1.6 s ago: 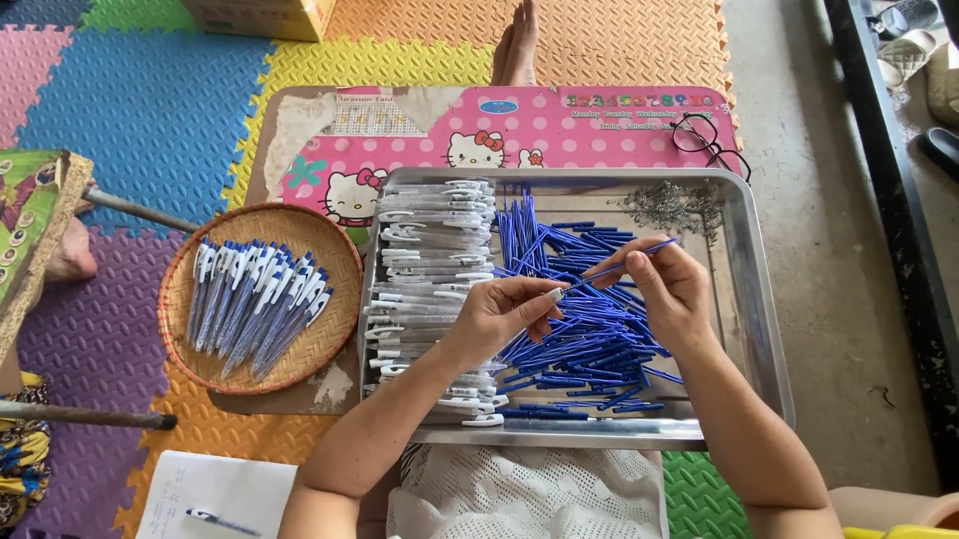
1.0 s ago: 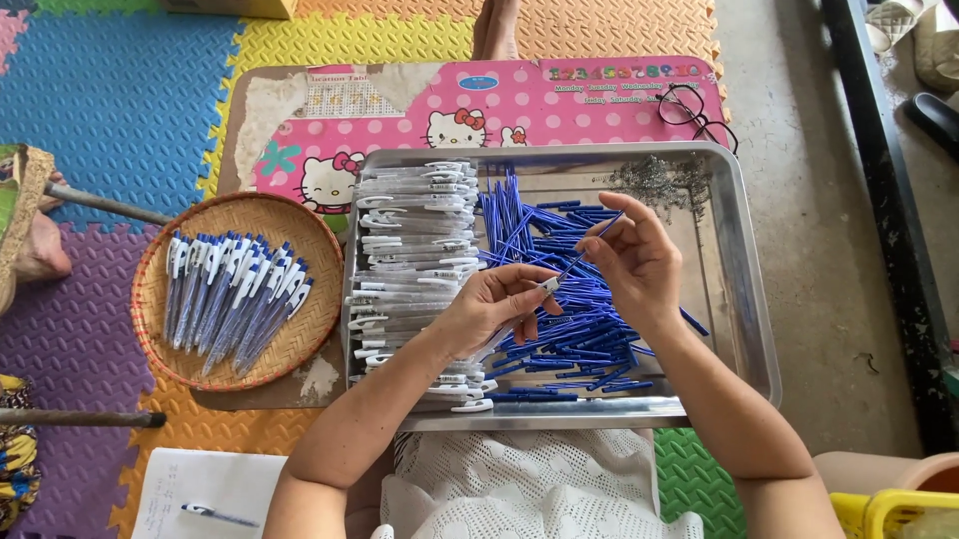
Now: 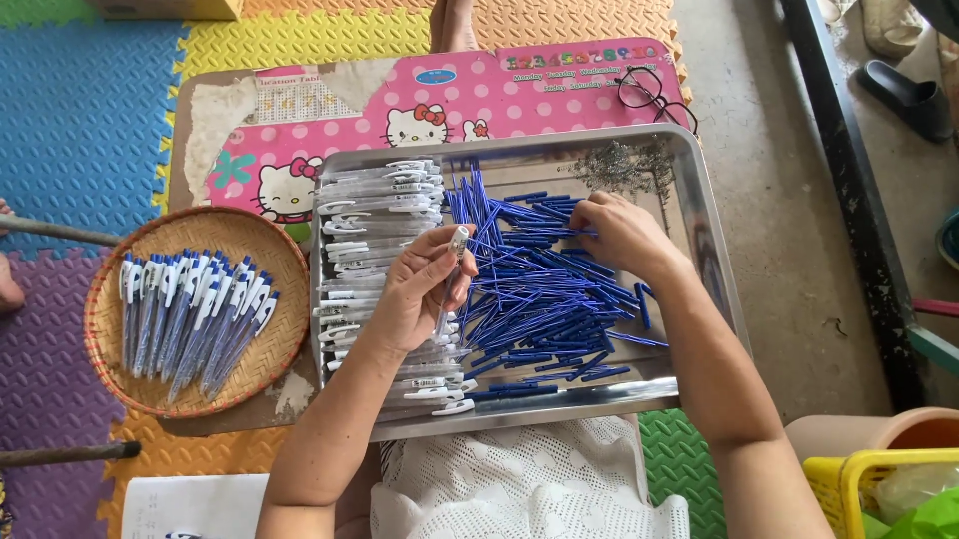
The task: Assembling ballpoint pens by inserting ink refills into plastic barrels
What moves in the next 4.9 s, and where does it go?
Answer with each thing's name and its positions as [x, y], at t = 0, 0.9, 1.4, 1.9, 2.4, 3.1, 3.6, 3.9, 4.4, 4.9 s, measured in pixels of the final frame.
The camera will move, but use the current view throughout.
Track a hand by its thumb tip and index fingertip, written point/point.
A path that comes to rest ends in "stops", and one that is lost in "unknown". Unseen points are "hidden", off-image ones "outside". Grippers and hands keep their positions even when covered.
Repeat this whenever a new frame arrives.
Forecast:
clear pen barrel with white clip: [451, 274] [455, 281] [481, 305] [497, 300] [506, 299] [524, 293] [526, 297] [526, 280] stops
dark blue pen plunger: hidden [565, 240] [538, 273] [566, 258] [548, 266] [563, 248] [558, 260] [550, 239] stops
left hand: [451, 256]/[467, 228] [455, 260]/[470, 236] [486, 289]/[504, 266] [504, 310]/[521, 278] [517, 315]/[529, 281] [520, 330]/[544, 302] [525, 336]/[548, 310] [528, 320]/[545, 291] [524, 304]/[536, 295] [524, 301]/[538, 262]
right hand: [580, 242]/[581, 230] [560, 250]/[550, 233] [543, 282]/[534, 272] [581, 255]/[564, 237] [535, 278]/[521, 275] [559, 250]/[536, 237] [559, 270]/[530, 240] [524, 290]/[520, 217] [504, 284]/[498, 271] [554, 235]/[513, 280]

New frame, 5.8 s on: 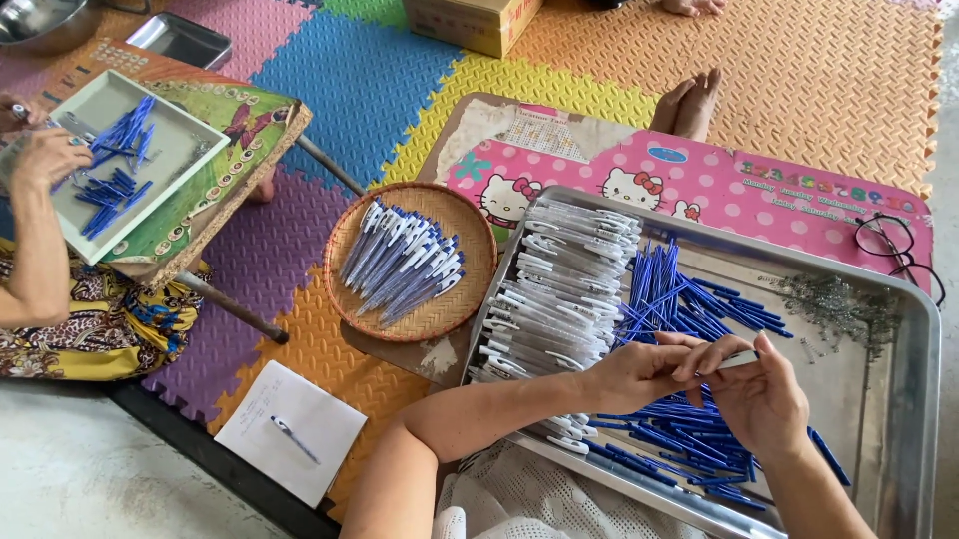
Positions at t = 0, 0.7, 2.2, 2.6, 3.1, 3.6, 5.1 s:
left hand: [691, 384]/[715, 368] [702, 390]/[723, 389] [708, 387]/[729, 392] [691, 380]/[710, 378] [702, 378]/[723, 384] [698, 374]/[712, 384] [686, 368]/[704, 359]
right hand: [762, 338]/[705, 375] [764, 342]/[713, 381] [770, 346]/[704, 325] [702, 366]/[694, 327] [766, 333]/[690, 336] [696, 354]/[689, 334] [772, 380]/[779, 371]

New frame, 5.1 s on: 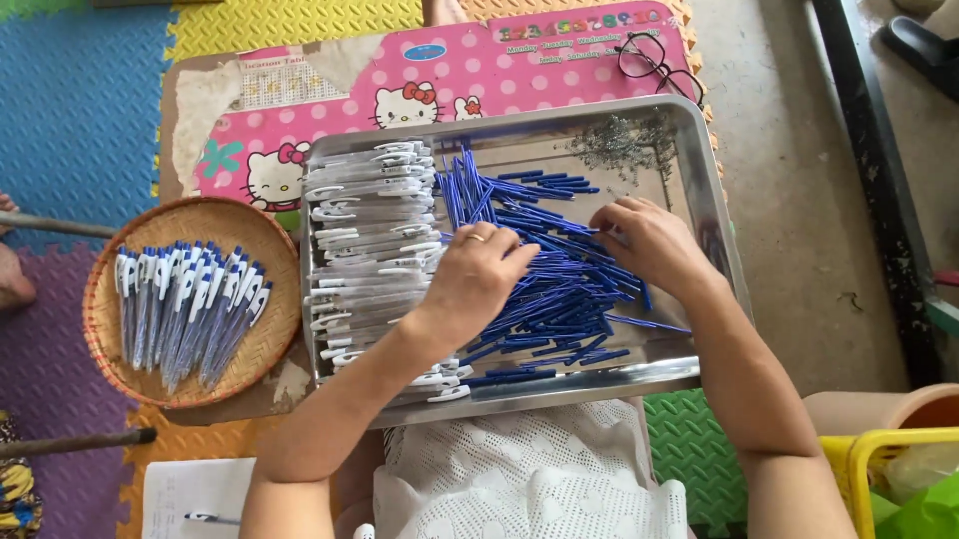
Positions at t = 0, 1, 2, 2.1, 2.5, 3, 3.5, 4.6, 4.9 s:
thin blue ink refill: [566, 231] [674, 188] [729, 164] [728, 164] [658, 171] [565, 251] [552, 257] [569, 217] [573, 227]
small metal spring: hidden hidden hidden [632, 173] [544, 217] [479, 269] [496, 271] [541, 227] [544, 239]
left hand: [524, 267]/[534, 252] [620, 202]/[627, 201] [632, 197]/[622, 192] [633, 178]/[626, 173] [548, 230]/[546, 216] [483, 276]/[473, 265] [492, 281]/[483, 271] [418, 279]/[417, 269] [428, 247]/[412, 235]
right hand: [597, 240]/[600, 228] [694, 194]/[688, 179] [785, 145]/[758, 143] [784, 147]/[757, 145] [723, 169]/[689, 157] [627, 244]/[597, 241] [596, 248]/[571, 245] [610, 207]/[593, 201] [619, 211]/[598, 210]

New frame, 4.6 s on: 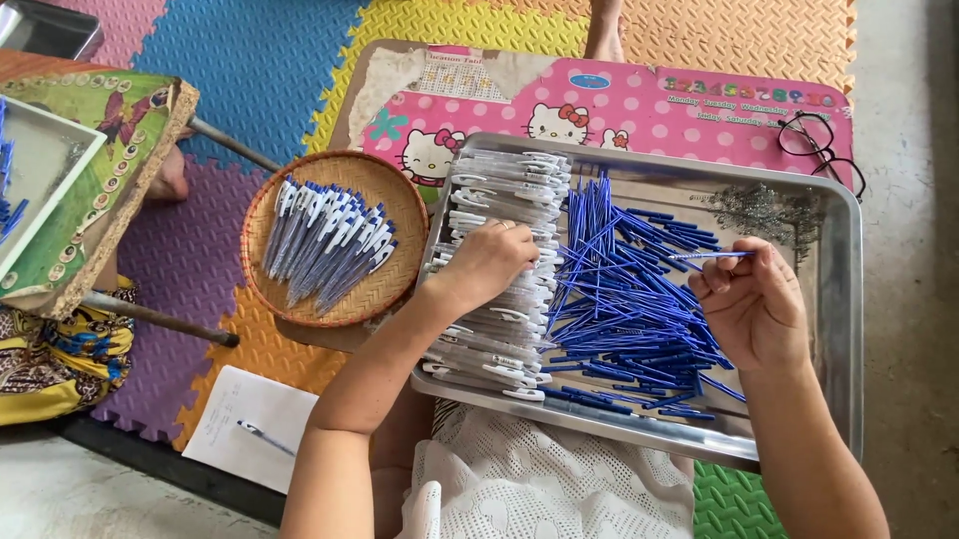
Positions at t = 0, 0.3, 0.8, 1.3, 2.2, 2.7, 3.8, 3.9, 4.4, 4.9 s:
thin blue ink refill: [710, 255] [714, 264] [718, 273] [723, 285] hidden hidden hidden hidden hidden hidden
small metal spring: [677, 256] [679, 267] [654, 278] hidden hidden hidden hidden hidden hidden hidden
clear pen barrel with white clip: [517, 247] [531, 243] [597, 294] [613, 321] [578, 288] [577, 284] [616, 315] [617, 312] [624, 306] [655, 323]
dark blue pen plunger: hidden hidden hidden hidden [741, 294] [741, 307] [695, 293] [691, 294] [683, 296] [710, 299]
left hand: [527, 273]/[530, 264] [567, 242]/[559, 226] [613, 295]/[641, 267] [627, 316]/[660, 303] [589, 266]/[620, 249] [586, 263]/[615, 245] [620, 325]/[650, 302] [620, 324]/[648, 301] [637, 328]/[659, 299] [646, 357]/[673, 329]
right hand: [757, 257]/[742, 246] [768, 262]/[747, 255] [779, 271]/[746, 266] [754, 270]/[724, 274] [760, 295]/[753, 275] [775, 345]/[770, 318] [744, 291]/[731, 280] [730, 292]/[720, 281] [681, 297]/[671, 285] [726, 330]/[709, 288]

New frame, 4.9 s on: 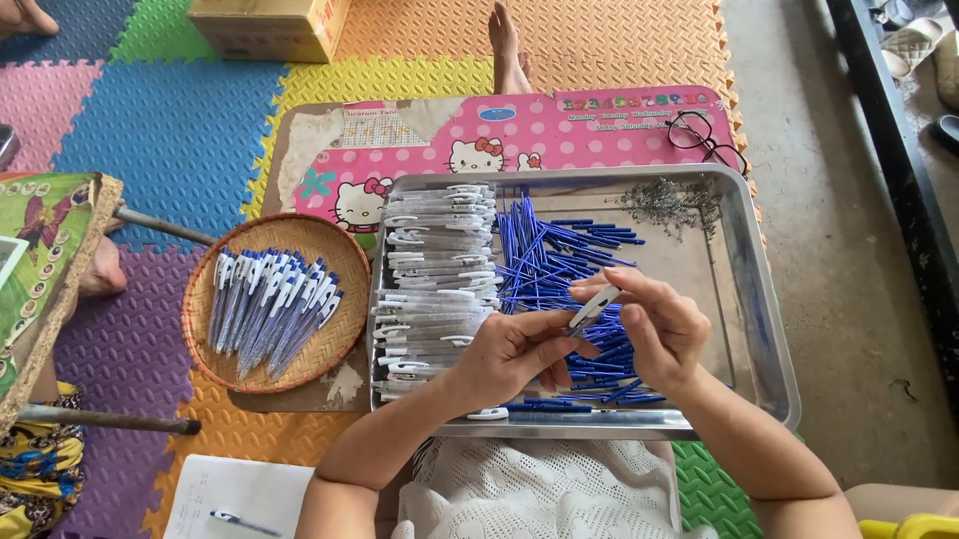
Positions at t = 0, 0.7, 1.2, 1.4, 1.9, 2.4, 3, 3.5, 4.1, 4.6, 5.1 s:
clear pen barrel with white clip: [583, 316] [581, 303] [587, 294] [604, 291] [451, 313] [336, 329] stops
dark blue pen plunger: [619, 284] [613, 273] [620, 264] [638, 263] [481, 278] [368, 289] stops
left hand: [570, 348]/[590, 317] [568, 325]/[580, 302] [566, 317]/[580, 292] [566, 323]/[575, 294] [313, 322]/[300, 301] [400, 459]/[397, 445] [410, 483]/[398, 449] [382, 523]/[363, 489] [389, 465]/[367, 444] [370, 425]/[367, 406] [447, 386]/[464, 381]
right hand: [626, 309]/[604, 274] [599, 297]/[577, 238] [593, 281]/[557, 256] [571, 305]/[573, 256] [739, 294]/[721, 252] unknown

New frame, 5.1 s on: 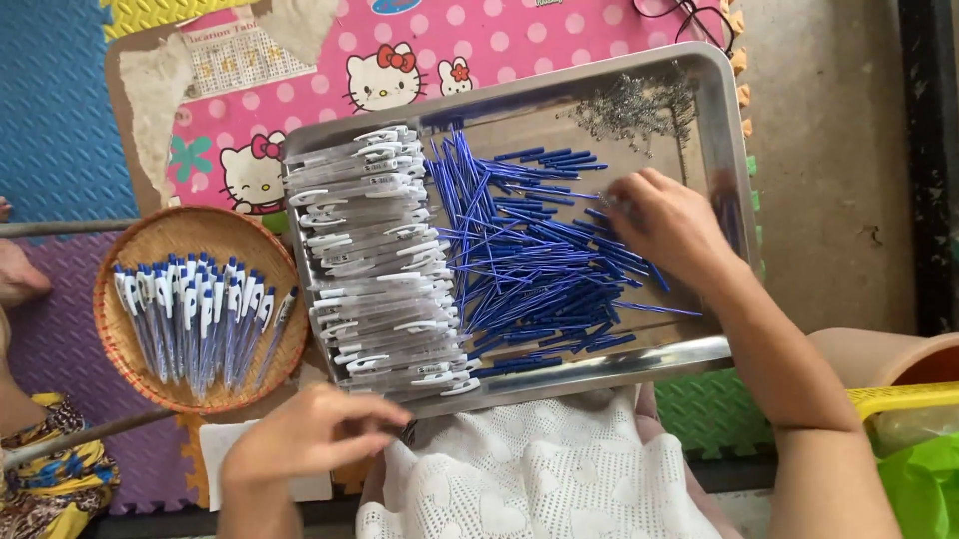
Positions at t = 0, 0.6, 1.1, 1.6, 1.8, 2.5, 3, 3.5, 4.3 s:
thin blue ink refill: hidden hidden hidden [561, 214] [568, 204] [738, 154] [722, 107] [726, 102] [570, 190]
small metal spring: hidden [546, 321] [482, 266] [416, 171] [428, 183] [290, 228] [260, 189] [252, 170] [443, 194]
steel tray of pen parts: [518, 234] [518, 234] [518, 234] [518, 234] [518, 234] [533, 242] [508, 215] [517, 216] [478, 176]
left hand: [390, 441]/[410, 421] [549, 330]/[550, 313] [480, 272]/[482, 263] [417, 187]/[418, 170] [427, 197]/[425, 184] [292, 241]/[293, 227] [262, 203]/[257, 191] [255, 177]/[251, 166] [435, 200]/[430, 184]
right hand: [613, 215]/[617, 193] [557, 326]/[551, 318] [585, 205]/[581, 190] [544, 214]/[530, 202] [551, 220]/[540, 208] [754, 151]/[740, 153] [737, 101]/[728, 103] [744, 92]/[733, 95] [558, 205]/[546, 199]

